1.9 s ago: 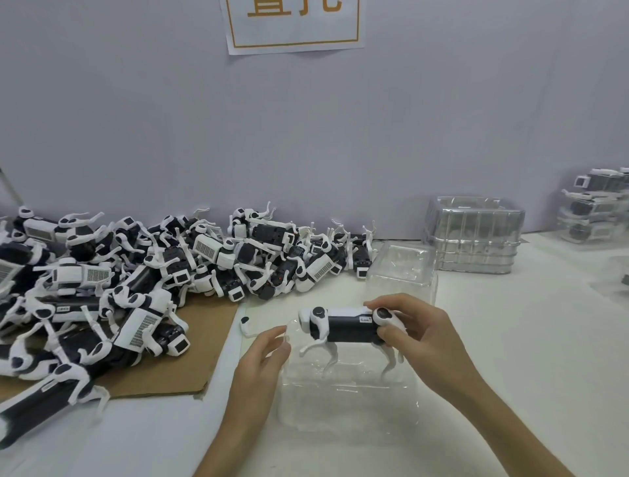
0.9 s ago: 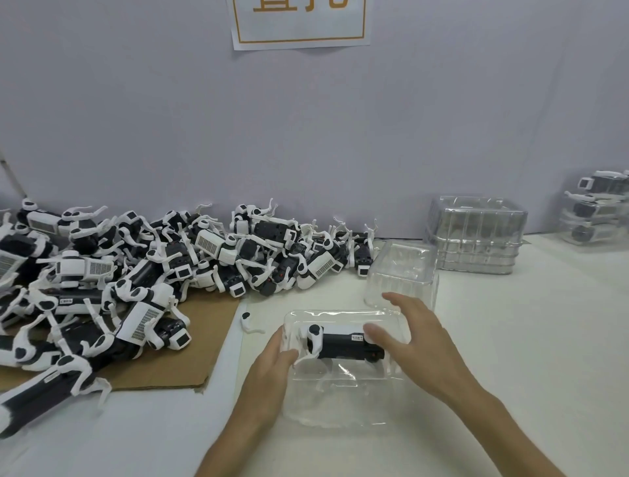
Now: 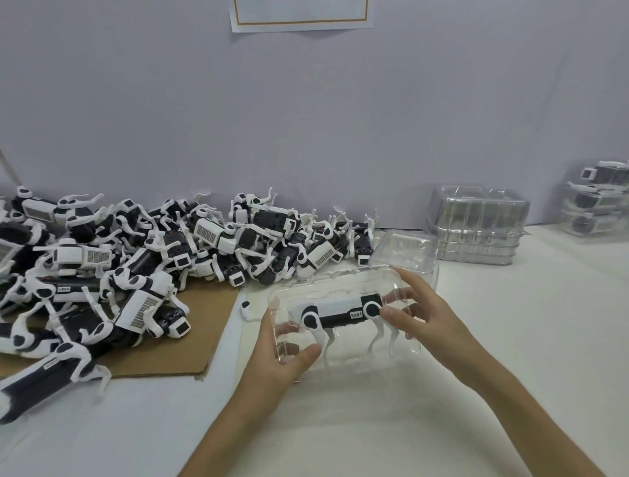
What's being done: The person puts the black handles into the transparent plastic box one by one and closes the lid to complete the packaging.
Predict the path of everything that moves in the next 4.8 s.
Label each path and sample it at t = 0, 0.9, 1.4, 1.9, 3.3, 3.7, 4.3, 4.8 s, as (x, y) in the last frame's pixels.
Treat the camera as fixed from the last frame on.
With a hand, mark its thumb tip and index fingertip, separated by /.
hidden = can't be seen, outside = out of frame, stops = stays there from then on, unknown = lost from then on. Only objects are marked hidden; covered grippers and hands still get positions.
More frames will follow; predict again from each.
black and white robot dog toy: (340, 312) (343, 315) (350, 314) (326, 318) (386, 329) (438, 320) outside hidden
clear plastic tray: (344, 323) (331, 322) (338, 324) (322, 339) (382, 346) (443, 338) (621, 288) hidden
left hand: (322, 346)/(282, 295) (345, 352)/(278, 305) (351, 349)/(282, 299) (296, 324)/(272, 313) (314, 339)/(313, 302) (315, 344)/(319, 312) (319, 345)/(323, 318) (316, 345)/(321, 322)
right hand: (383, 309)/(385, 264) (342, 344)/(350, 331) (344, 339)/(360, 341) (351, 333)/(340, 322) (381, 322)/(378, 322) (344, 315)/(336, 279) (482, 294)/(487, 277) (399, 286)/(389, 261)

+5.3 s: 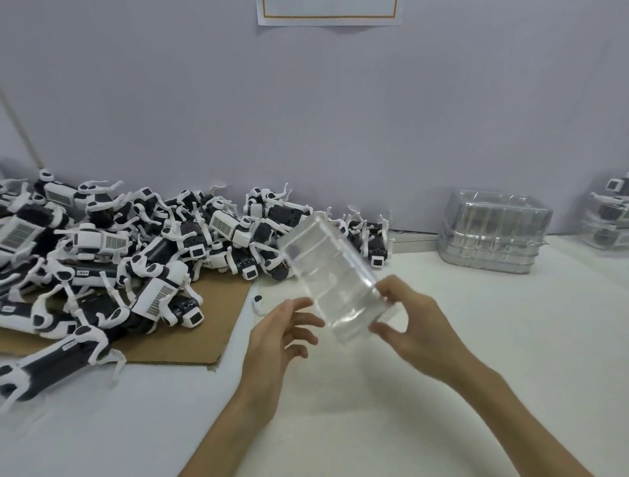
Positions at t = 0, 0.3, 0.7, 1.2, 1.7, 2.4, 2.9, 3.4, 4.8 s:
clear plastic tray: (332, 277) (327, 297) (339, 302) (346, 304) (313, 298) (337, 330) (341, 308) (333, 318) (368, 372)
clear plastic tray: (332, 277) (326, 297) (337, 302) (343, 301) (433, 255) (429, 293) (443, 285) stops
clear plastic tray: (332, 277) (325, 297) (335, 301) (339, 301) (310, 291) (328, 320) (327, 298) (463, 199) (442, 273)
left hand: (291, 297)/(315, 303) (307, 313)/(319, 303) (333, 336)/(337, 329) (344, 333)/(322, 351) (285, 305)/(283, 315) (292, 311)/(285, 333) (307, 317)/(298, 338) (283, 304)/(296, 331) (289, 310)/(288, 289)
right hand: (368, 329)/(372, 302) (356, 366)/(349, 329) (340, 340)/(353, 326) (357, 321)/(364, 311) (448, 273)/(449, 263) (422, 296)/(431, 277) (357, 336)/(340, 318) (453, 265)/(471, 237) (380, 341)/(362, 314)

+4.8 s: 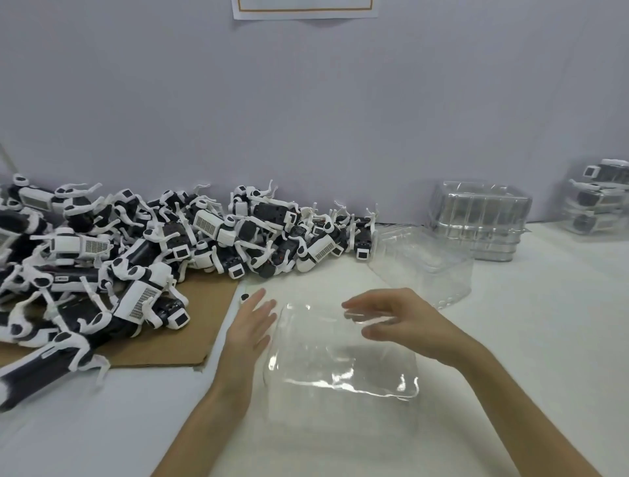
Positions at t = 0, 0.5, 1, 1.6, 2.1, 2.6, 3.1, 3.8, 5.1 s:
clear plastic tray: (342, 364) (285, 352) (287, 347) (287, 347) (287, 347) (287, 347) (287, 347) (323, 359) (314, 317)
black and white robot dog toy: (140, 299) (140, 299) (140, 298) (191, 299) (207, 251) (289, 287) (364, 257) (334, 325) (322, 307)
left hand: (272, 307)/(272, 287) (236, 310)/(224, 292) (186, 313)/(167, 303) (174, 296)/(184, 301) (185, 281)/(187, 281) (247, 302)/(265, 294) (289, 329)/(270, 289) (283, 328)/(306, 320) (305, 331)/(260, 287)
right hand: (365, 334)/(346, 308) (346, 321)/(339, 299) (345, 320)/(337, 299) (347, 318)/(340, 299) (335, 318)/(349, 253) (324, 322)/(321, 280) (405, 262)/(385, 252) (360, 306)/(343, 312) (356, 303)/(358, 279)

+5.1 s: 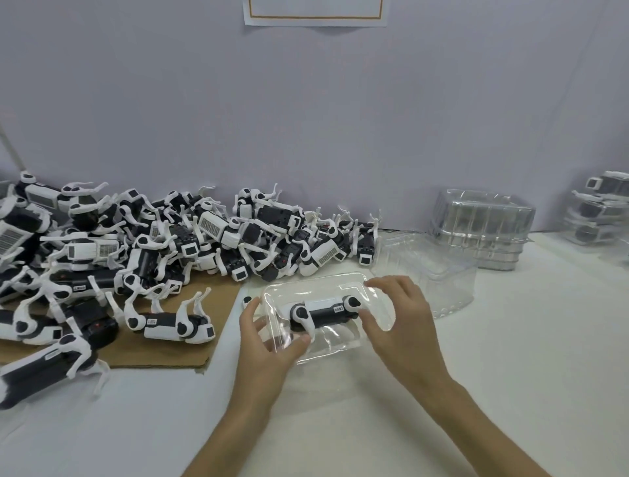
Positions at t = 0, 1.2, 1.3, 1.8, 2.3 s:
clear plastic tray: (428, 273) (428, 273) (428, 273) (408, 255) (412, 247)
clear plastic tray: (429, 269) (429, 269) (429, 269) (410, 251) (412, 243)
black and white robot dog toy: (326, 312) (330, 310) (325, 317) (328, 320) (332, 323)
left hand: (309, 336)/(265, 290) (321, 335)/(267, 292) (314, 336)/(269, 296) (316, 335)/(272, 296) (311, 321)/(279, 296)
right hand: (359, 308)/(363, 284) (370, 295)/(371, 304) (407, 279)/(404, 265) (409, 281)/(415, 252) (336, 297)/(320, 290)

